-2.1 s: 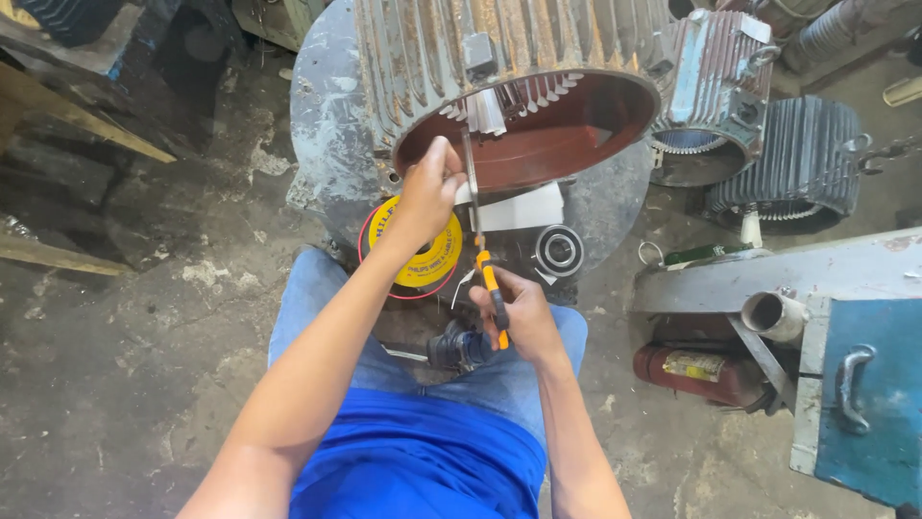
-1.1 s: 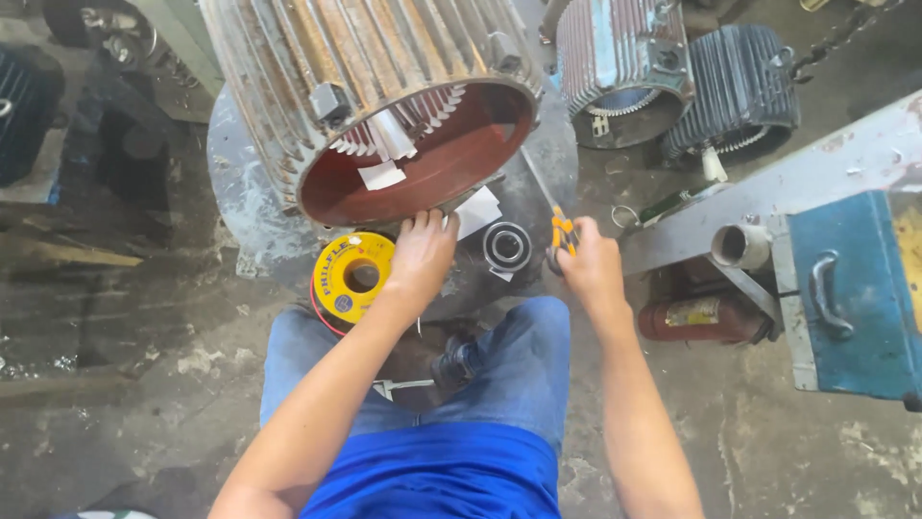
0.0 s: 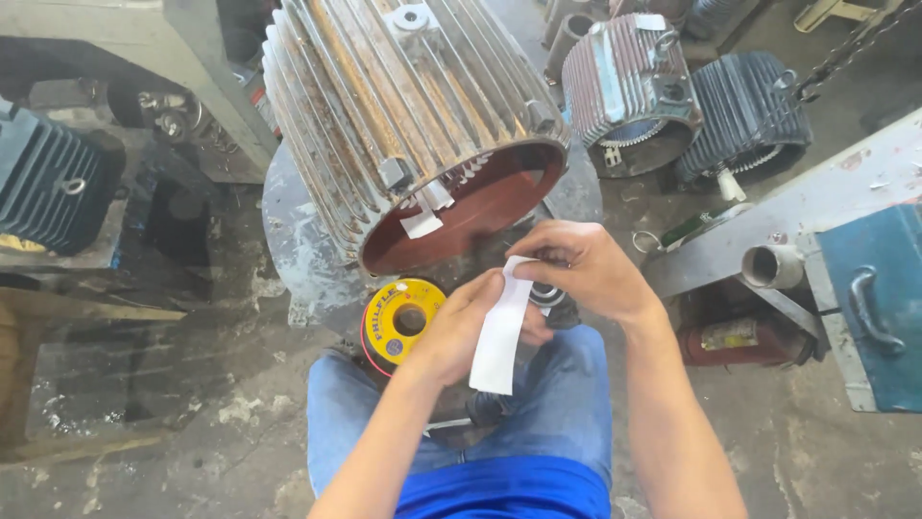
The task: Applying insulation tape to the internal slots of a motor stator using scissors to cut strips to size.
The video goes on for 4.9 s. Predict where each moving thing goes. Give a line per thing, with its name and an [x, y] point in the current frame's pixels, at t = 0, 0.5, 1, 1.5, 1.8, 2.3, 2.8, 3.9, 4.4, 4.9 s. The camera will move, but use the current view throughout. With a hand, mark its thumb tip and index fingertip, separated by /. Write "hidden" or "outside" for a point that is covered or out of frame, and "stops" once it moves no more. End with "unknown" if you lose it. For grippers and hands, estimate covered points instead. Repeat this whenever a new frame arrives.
orange and black scissors: [563, 250] [563, 250] [563, 250] [563, 250] [563, 250] [563, 250] [583, 243] [514, 394] stops
long white insulation paper strip: [501, 326] [479, 307] [481, 322] [505, 336] [520, 339] [487, 354] [461, 338] [516, 357] [515, 358] [509, 359]
left hand: [513, 276]/[542, 281] [459, 270]/[466, 275] [454, 281]/[491, 271] [499, 326]/[534, 314] [517, 343]/[541, 372] [486, 325]/[510, 333] [453, 312]/[475, 305] [508, 367]/[510, 387] [508, 367]/[502, 388] [498, 370]/[491, 388]
right hand: [512, 272]/[507, 253] [501, 406]/[500, 362] [499, 404]/[498, 382] [575, 352]/[569, 338] [539, 337]/[542, 312] [616, 237]/[618, 222] [589, 262]/[596, 260] [517, 460]/[515, 392] [527, 455]/[524, 393] [527, 459]/[527, 395]

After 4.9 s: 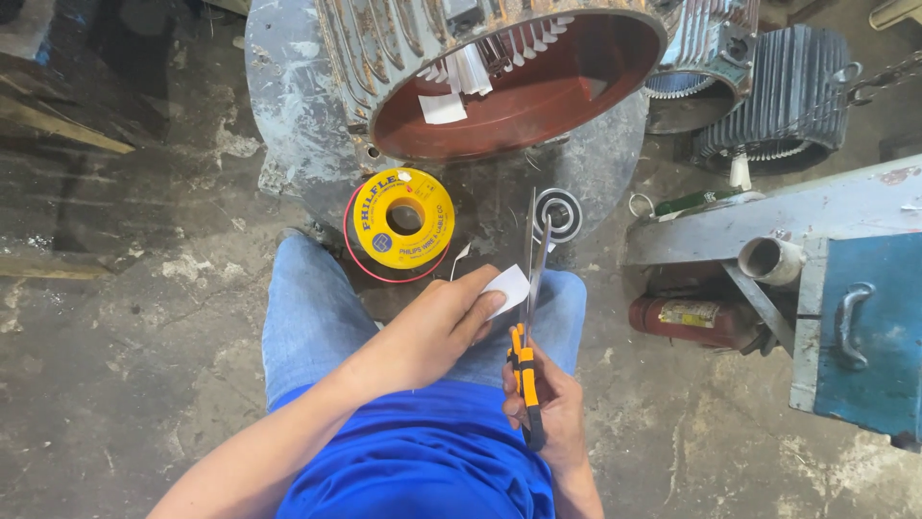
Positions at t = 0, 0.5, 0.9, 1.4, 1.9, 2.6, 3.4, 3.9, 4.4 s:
orange and black scissors: [523, 329] [519, 333] [530, 338] [511, 343] [510, 343] [507, 342] [509, 344] [556, 294] [560, 257]
long white insulation paper strip: [507, 290] [499, 291] [498, 300] [488, 297] [486, 296] [484, 296] [481, 297] [450, 260] [442, 248]
left hand: [504, 298]/[490, 316] [493, 300]/[483, 319] [493, 309]/[475, 328] [480, 303]/[477, 318] [480, 304]/[478, 318] [480, 304]/[479, 318] [475, 304]/[478, 316] [447, 210]/[461, 196] [424, 225]/[452, 189]
right hand: [502, 393]/[515, 330] [499, 399]/[515, 332] [515, 400]/[513, 339] [510, 415]/[501, 345] [511, 414]/[502, 345] [503, 409]/[497, 348] [501, 415]/[498, 353] [496, 342]/[515, 303] [482, 312]/[511, 268]

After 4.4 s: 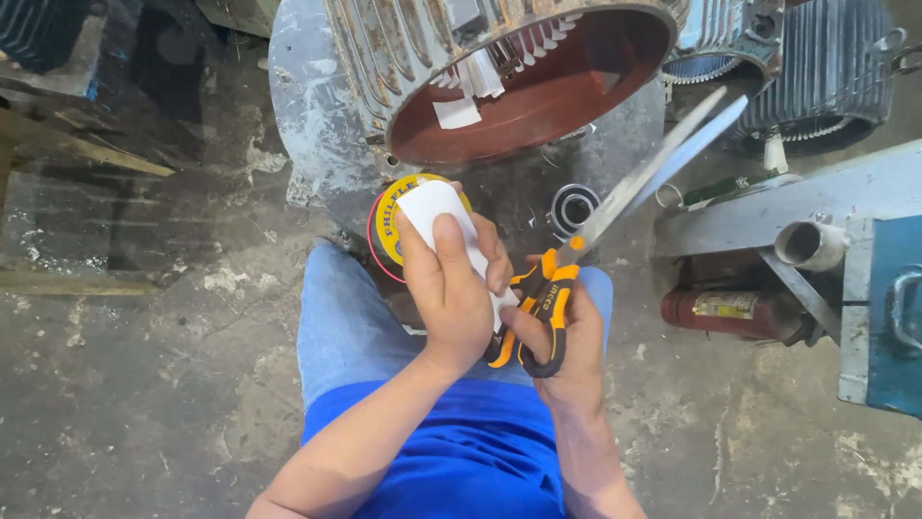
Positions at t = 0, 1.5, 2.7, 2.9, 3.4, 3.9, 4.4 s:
orange and black scissors: [573, 251] [580, 244] [513, 326] [512, 325] [513, 328] stops
long white insulation paper strip: [458, 248] [460, 305] [461, 315] [458, 314] [452, 307] [456, 312] [454, 271]
left hand: [438, 226]/[463, 190] [505, 286]/[492, 318] [505, 271]/[489, 303] [504, 270]/[486, 300] [502, 272]/[489, 306] [513, 285]/[488, 321] [503, 289]/[478, 319]
right hand: [502, 309]/[529, 265] [530, 315]/[545, 251] [486, 383]/[494, 328] [488, 380]/[493, 327] [492, 383]/[494, 336] [493, 388]/[492, 335] [496, 390]/[492, 338]

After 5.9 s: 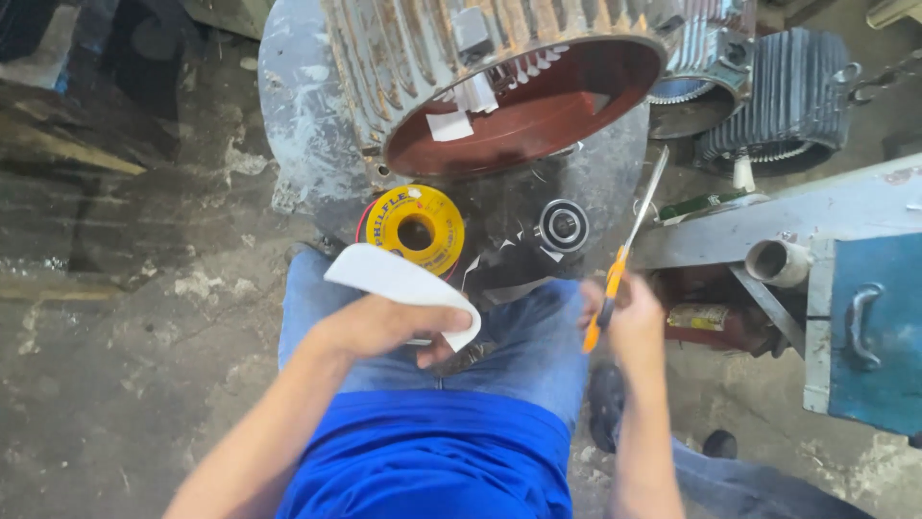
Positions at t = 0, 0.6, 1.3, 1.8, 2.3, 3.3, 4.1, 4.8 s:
orange and black scissors: [619, 262] [603, 163] stops
long white insulation paper strip: [406, 284] [437, 308] [469, 303] [485, 308] [494, 306] [526, 277] [528, 275] [529, 265]
left hand: [474, 323]/[466, 339] [487, 335]/[470, 359] [506, 299]/[498, 328] [483, 290]/[492, 297] [497, 295]/[508, 290] [501, 292]/[504, 298] [516, 302]/[510, 327] [526, 286]/[526, 306]
right hand: [579, 285]/[602, 278] [599, 187]/[623, 170] [515, 310]/[508, 301] [479, 357]/[489, 304] [516, 326]/[518, 314] [520, 291]/[551, 283] [514, 279]/[538, 230] [541, 235]/[530, 241]

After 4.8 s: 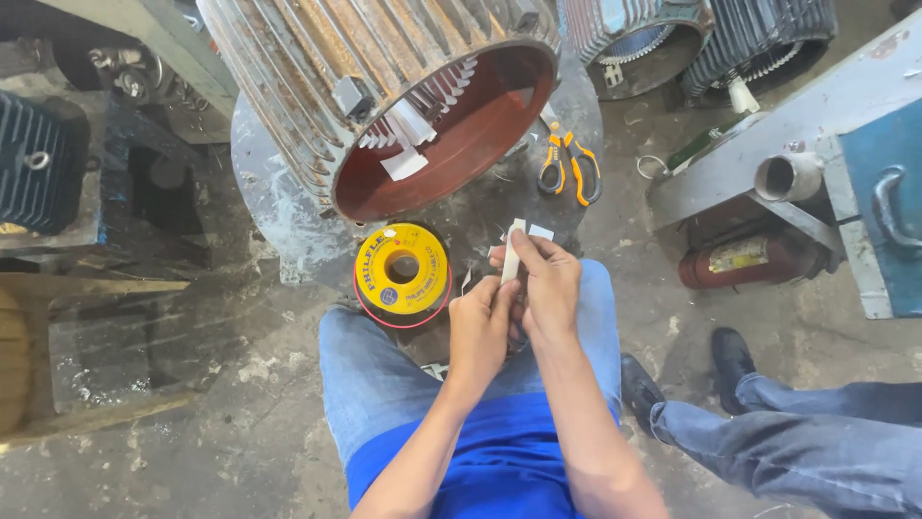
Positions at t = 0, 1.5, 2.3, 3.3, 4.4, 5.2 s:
long white insulation paper strip: [511, 264] [563, 229] [497, 263] [499, 160] [456, 94] hidden
left hand: [514, 284]/[521, 302] [553, 280]/[559, 296] [494, 312]/[507, 331] [427, 235]/[432, 228] [439, 252]/[448, 253] [468, 168]/[436, 105]
right hand: [513, 233]/[507, 241] [558, 231]/[539, 250] [496, 208]/[486, 227] [532, 199]/[535, 190] [459, 104]/[462, 67] [493, 299]/[491, 284]

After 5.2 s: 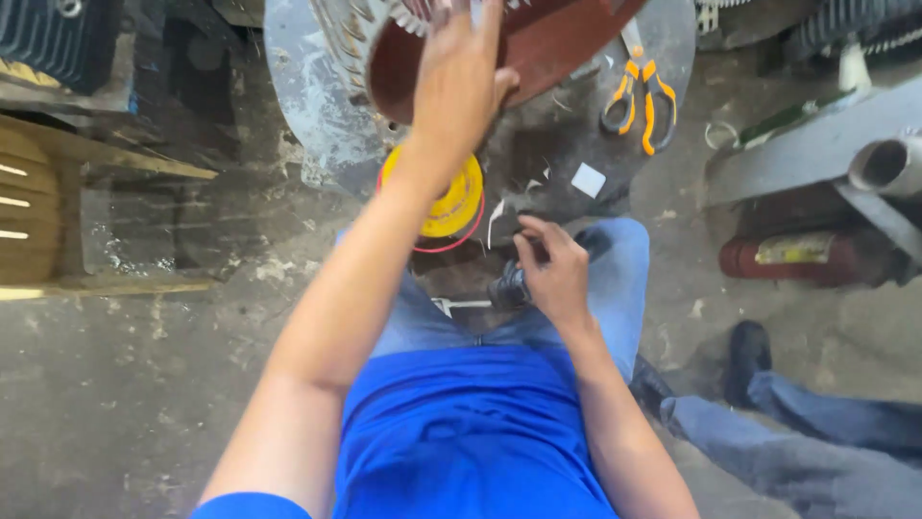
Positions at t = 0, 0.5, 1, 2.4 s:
right hand: [517, 236]/[519, 219] [519, 252]/[518, 239] stops

